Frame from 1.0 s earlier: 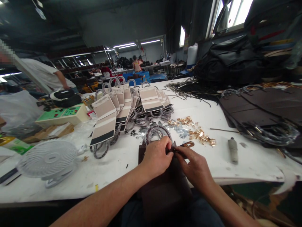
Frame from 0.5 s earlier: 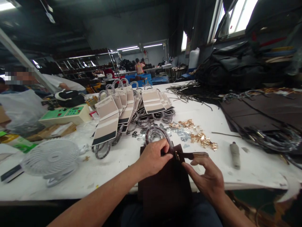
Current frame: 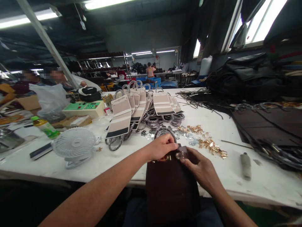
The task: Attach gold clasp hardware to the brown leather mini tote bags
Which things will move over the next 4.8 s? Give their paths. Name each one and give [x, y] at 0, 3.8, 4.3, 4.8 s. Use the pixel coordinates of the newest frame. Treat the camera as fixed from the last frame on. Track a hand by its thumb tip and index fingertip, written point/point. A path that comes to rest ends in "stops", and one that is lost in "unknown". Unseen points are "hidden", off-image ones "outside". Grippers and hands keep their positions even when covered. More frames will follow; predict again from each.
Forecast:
brown leather mini tote bag: hidden [162, 160] [171, 155] [170, 156]
left hand: [180, 145]/[173, 146] [155, 159]/[150, 152] unknown
right hand: [182, 157]/[183, 149] [173, 166]/[175, 156] stops

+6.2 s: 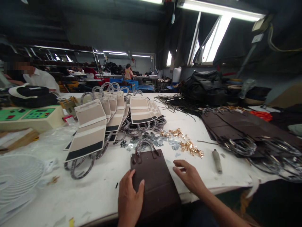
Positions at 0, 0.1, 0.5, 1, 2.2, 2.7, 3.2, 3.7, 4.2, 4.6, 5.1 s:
brown leather mini tote bag: [154, 184] [156, 181] [157, 182] [153, 170] [153, 170] [153, 170] [153, 170] [154, 181] [155, 178] [158, 177] [156, 179]
gold turn-lock clasp: hidden hidden [185, 150] [155, 178] [158, 181] [157, 183] [157, 175] [155, 173] [158, 170] [163, 156] [157, 156]
left hand: [141, 180]/[135, 171] [143, 179]/[136, 171] [142, 181]/[137, 172] [156, 182]/[158, 173] [158, 183]/[161, 178] [157, 186]/[159, 179] [157, 179]/[158, 172] [140, 171]/[135, 161] [147, 161]/[148, 158] [146, 162]/[150, 160] [146, 162]/[148, 161]
right hand: [176, 167]/[173, 163] [182, 157]/[180, 155] [181, 150]/[181, 150] [157, 175]/[153, 179] [161, 182]/[162, 184] [160, 178]/[159, 185] [159, 178]/[155, 173] [155, 172]/[154, 173] [159, 172]/[157, 170] [163, 158]/[161, 155] [158, 157]/[155, 156]

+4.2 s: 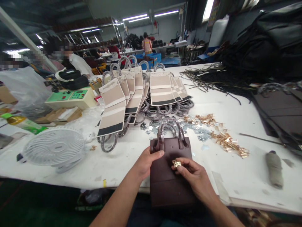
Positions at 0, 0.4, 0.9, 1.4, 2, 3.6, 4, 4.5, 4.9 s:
gold turn-lock clasp: [176, 163] [183, 147] [172, 145] [169, 146] [168, 147] hidden hidden hidden hidden
right hand: [178, 167]/[175, 161] [184, 151]/[181, 146] [177, 148]/[174, 145] [174, 148]/[172, 147] [175, 147]/[170, 145] unknown

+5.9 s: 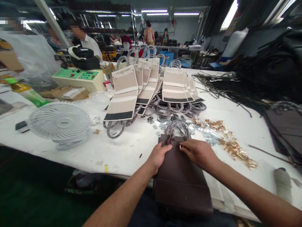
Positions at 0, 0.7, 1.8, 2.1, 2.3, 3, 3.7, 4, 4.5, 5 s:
brown leather mini tote bag: [182, 175] [182, 176] [182, 175] [183, 172] [185, 172] [192, 182] [185, 180] [185, 188] [185, 189] [187, 191]
gold turn-lock clasp: [180, 146] hidden hidden [190, 153] stops
small gold strap loop: hidden hidden hidden hidden hidden hidden [191, 165] [175, 161] [179, 160] [181, 160]
left hand: [173, 146]/[174, 143] [173, 147]/[174, 144] [174, 144]/[173, 141] [173, 142]/[165, 131] [175, 142]/[171, 137] [176, 143]/[173, 147] [170, 154]/[170, 146] [169, 161]/[168, 148] [171, 163]/[169, 150] [178, 165]/[176, 154]
right hand: [182, 148]/[181, 149] [181, 149]/[180, 149] [181, 149]/[177, 145] [218, 161]/[213, 155] [247, 163]/[244, 159] [236, 153]/[235, 155] [197, 170]/[194, 166] [179, 163]/[178, 160] [179, 164]/[177, 162] [180, 165]/[181, 156]

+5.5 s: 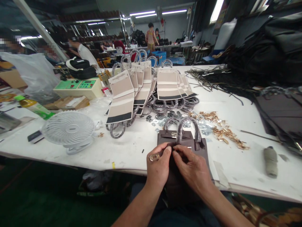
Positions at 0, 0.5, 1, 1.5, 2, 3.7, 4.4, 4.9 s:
brown leather mini tote bag: [181, 170] [181, 167] [181, 164] [182, 161] [194, 161] hidden [166, 141] [189, 170]

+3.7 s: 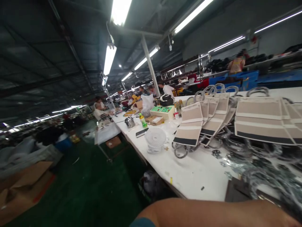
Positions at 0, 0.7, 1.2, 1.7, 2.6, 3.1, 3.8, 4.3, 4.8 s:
brown leather mini tote bag: hidden [246, 190] outside outside outside outside outside outside outside

